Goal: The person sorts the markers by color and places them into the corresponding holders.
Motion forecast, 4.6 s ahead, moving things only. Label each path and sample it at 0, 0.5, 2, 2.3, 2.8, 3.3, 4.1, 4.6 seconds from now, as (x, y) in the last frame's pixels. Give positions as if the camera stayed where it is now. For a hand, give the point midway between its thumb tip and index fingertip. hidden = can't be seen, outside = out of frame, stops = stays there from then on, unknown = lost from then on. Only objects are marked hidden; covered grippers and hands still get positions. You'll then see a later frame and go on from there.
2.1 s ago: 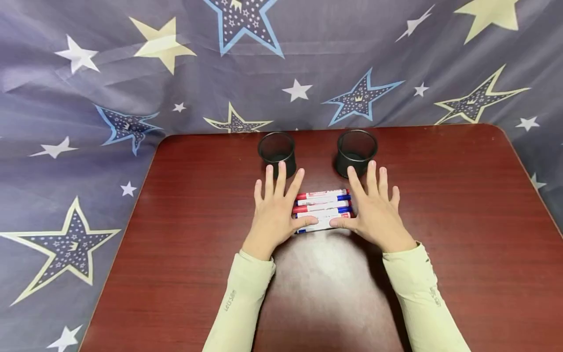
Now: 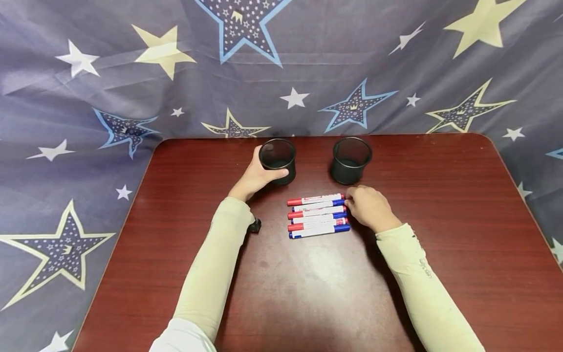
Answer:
blue-capped white marker: (318, 205) (318, 205) (328, 198) (330, 188) (319, 169) (311, 163) (287, 144) (274, 150)
right hand: (340, 202) (336, 201) (333, 191) (328, 176) (313, 151) (301, 151) (276, 134) (262, 140)

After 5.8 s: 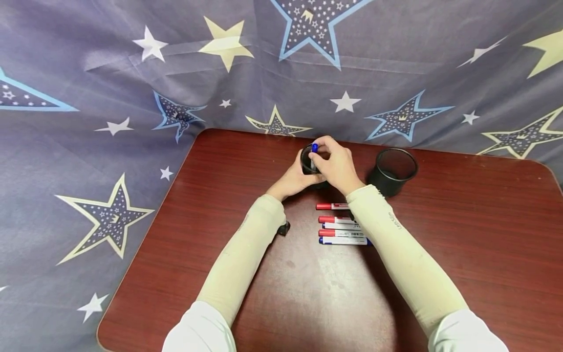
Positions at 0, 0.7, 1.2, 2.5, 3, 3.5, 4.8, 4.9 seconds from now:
blue-capped white marker: (347, 227) (347, 227) (347, 227) (347, 227) (350, 225) (349, 225) (356, 222) (359, 221)
right hand: (305, 150) (304, 145) (327, 143) (373, 229) (373, 226) (368, 226) (367, 218) (366, 216)

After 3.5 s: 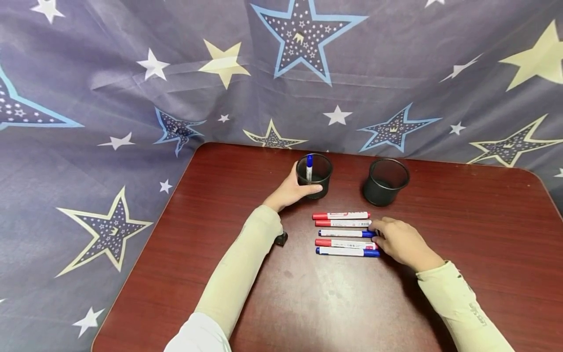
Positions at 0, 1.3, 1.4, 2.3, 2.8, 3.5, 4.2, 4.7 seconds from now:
blue-capped white marker: (346, 234) (352, 230) (354, 229) (346, 198) (340, 162) (323, 164) (318, 169) (318, 168)
right hand: (363, 234) (361, 225) (359, 223) (342, 187) (339, 149) (318, 152) (312, 160) (311, 160)

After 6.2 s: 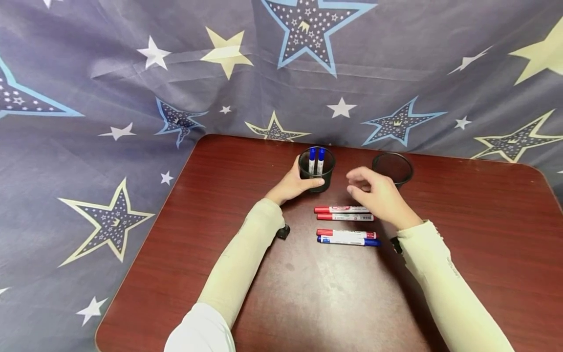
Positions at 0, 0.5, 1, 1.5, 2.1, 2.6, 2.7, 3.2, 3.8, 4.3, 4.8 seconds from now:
blue-capped white marker: (348, 241) (348, 241) (348, 242) (347, 247) (350, 247) (367, 229) (364, 217) (354, 157) (335, 150) (329, 159) (328, 162)
right hand: (340, 182) (369, 237) (370, 247) (365, 252) (366, 244) (361, 220) (360, 206) (354, 144) (331, 137) (323, 151) (322, 152)

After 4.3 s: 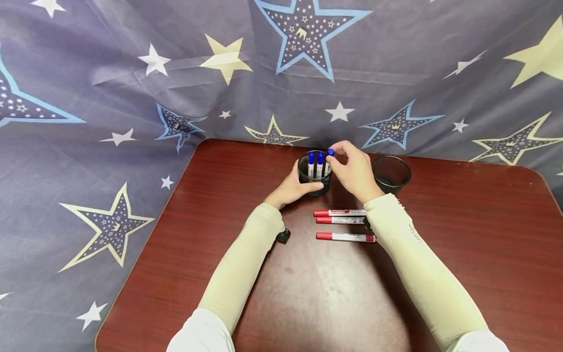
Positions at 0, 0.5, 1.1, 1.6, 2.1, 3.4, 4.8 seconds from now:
right hand: (322, 154) (321, 155) (321, 155) (319, 155) (321, 156) (392, 164) (373, 176)

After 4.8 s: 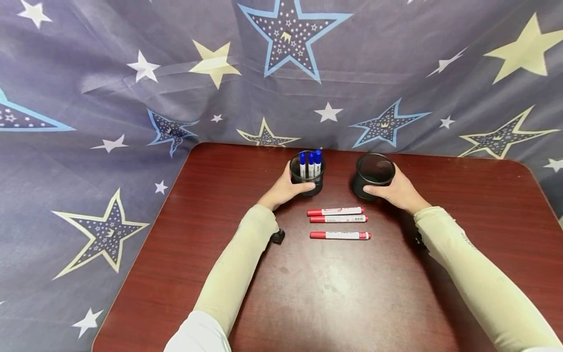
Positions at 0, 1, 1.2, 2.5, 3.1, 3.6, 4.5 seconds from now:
red-capped white marker: (335, 211) (335, 211) (335, 211) (338, 211) (339, 212) (340, 209) (337, 200)
left hand: (300, 171) (299, 171) (298, 170) (307, 213) (307, 211) (314, 204) (328, 188)

